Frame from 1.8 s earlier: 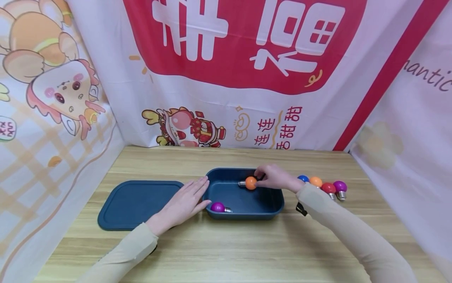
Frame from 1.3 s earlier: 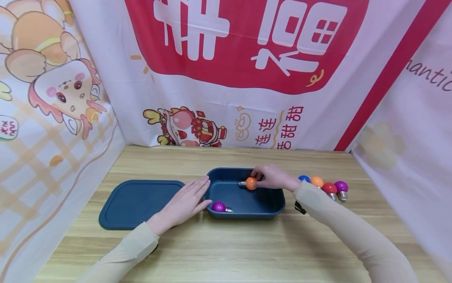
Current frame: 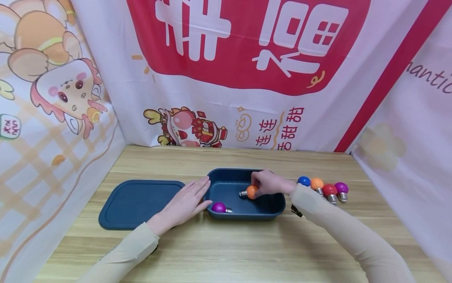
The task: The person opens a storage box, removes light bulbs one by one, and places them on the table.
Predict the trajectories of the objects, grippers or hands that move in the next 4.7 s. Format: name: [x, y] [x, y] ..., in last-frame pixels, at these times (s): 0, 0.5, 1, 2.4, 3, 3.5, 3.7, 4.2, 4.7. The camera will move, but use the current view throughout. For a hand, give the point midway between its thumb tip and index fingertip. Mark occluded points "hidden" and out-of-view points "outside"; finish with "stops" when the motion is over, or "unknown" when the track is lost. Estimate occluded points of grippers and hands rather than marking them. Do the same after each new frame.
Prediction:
orange light bulb: [251, 192] [251, 193] [256, 188] [297, 184] [309, 195] [312, 200] stops
right hand: [249, 190] [247, 191] [253, 188] [294, 185] [305, 195] [307, 199] stops

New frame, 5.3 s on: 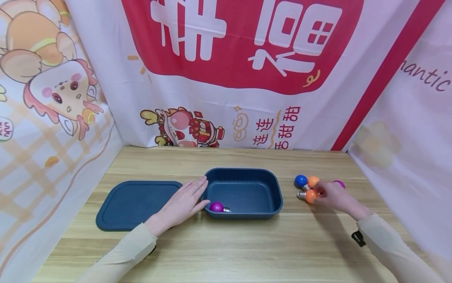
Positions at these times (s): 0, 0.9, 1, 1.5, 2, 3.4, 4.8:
right hand: [309, 197] [300, 188] [297, 186] [280, 181] [265, 183] [223, 202] [211, 207]

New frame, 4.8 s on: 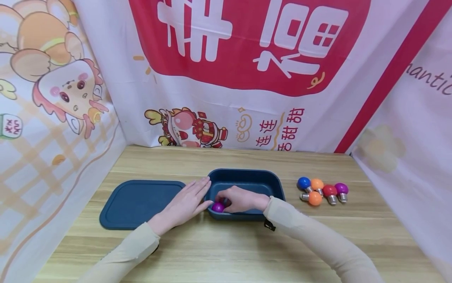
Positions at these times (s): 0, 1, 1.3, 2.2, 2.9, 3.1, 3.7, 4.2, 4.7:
purple light bulb: [220, 207] [225, 203] [234, 194] [282, 178] [318, 180] [326, 180] [342, 186] [353, 192] [356, 197]
right hand: [215, 207] [219, 202] [228, 194] [276, 177] [313, 180] [320, 180] [337, 184] [348, 191] [351, 195]

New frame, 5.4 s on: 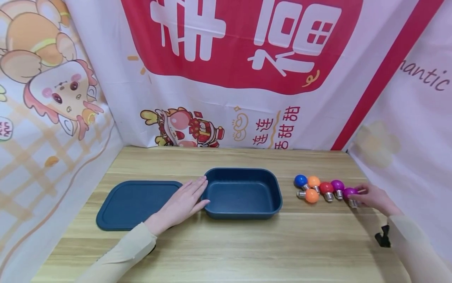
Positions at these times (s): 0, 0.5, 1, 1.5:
right hand: [347, 193] [347, 193] [352, 189] [346, 181]

